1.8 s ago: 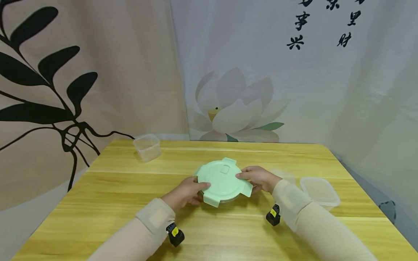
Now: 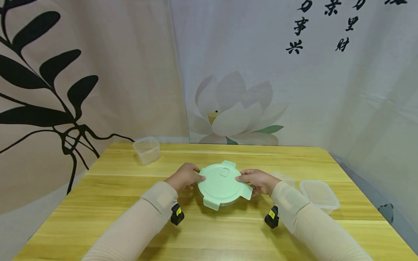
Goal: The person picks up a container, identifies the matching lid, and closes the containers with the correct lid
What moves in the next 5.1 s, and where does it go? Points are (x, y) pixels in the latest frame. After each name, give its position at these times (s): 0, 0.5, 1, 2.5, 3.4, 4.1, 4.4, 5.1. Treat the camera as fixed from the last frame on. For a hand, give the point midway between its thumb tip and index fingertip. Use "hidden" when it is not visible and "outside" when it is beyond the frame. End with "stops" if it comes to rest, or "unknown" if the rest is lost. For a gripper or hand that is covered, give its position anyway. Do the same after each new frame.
left hand: (199, 176) (199, 176) (199, 179) (199, 180) (198, 182) (201, 182) (201, 185) (200, 187)

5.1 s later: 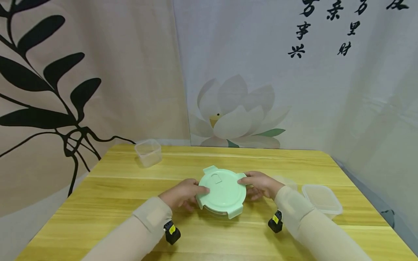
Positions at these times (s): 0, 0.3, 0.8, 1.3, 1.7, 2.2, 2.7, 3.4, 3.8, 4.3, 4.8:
left hand: (202, 190) (200, 184) (201, 182) (203, 184) (204, 186) (208, 190) (202, 185) (200, 176) (200, 179) (195, 181) (197, 184)
right hand: (236, 179) (241, 183) (236, 192) (237, 186) (236, 181) (235, 178) (235, 177) (239, 184) (236, 185) stops

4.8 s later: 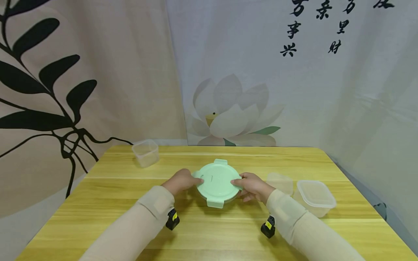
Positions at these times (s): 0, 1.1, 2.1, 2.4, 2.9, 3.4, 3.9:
left hand: (194, 182) (195, 183) (197, 184) (197, 185) (199, 188) (199, 178) (202, 176)
right hand: (230, 180) (229, 180) (229, 180) (229, 181) (230, 180) (236, 182) (234, 190)

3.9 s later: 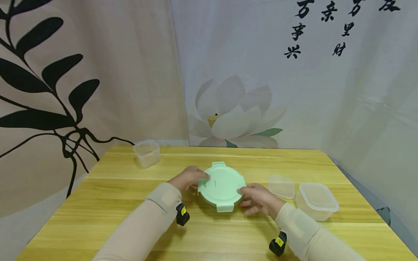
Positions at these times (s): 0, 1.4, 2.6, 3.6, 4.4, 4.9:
left hand: (204, 177) (204, 187) (204, 181) (203, 190) (198, 171) (206, 171)
right hand: (236, 192) (236, 180) (234, 190) stops

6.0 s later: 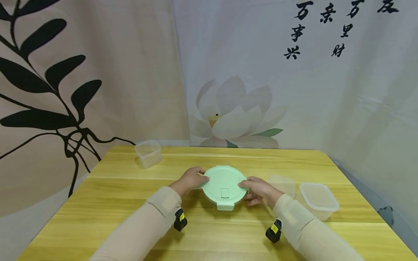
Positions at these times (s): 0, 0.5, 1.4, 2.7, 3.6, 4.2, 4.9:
left hand: (204, 177) (197, 178) (200, 186) (205, 187) stops

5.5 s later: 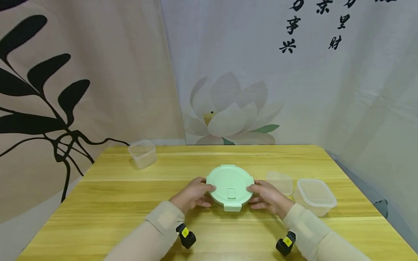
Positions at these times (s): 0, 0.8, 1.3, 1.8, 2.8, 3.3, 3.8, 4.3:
round container with mint green lid: (230, 186) (237, 186) (236, 183) (234, 180) (230, 167) (228, 164) (227, 161) (225, 160)
left hand: (208, 184) (215, 184) (215, 182) (212, 178) (209, 165) (208, 162) (209, 160) (207, 158)
right hand: (245, 185) (251, 185) (250, 182) (248, 179) (241, 166) (238, 163) (237, 160) (236, 159)

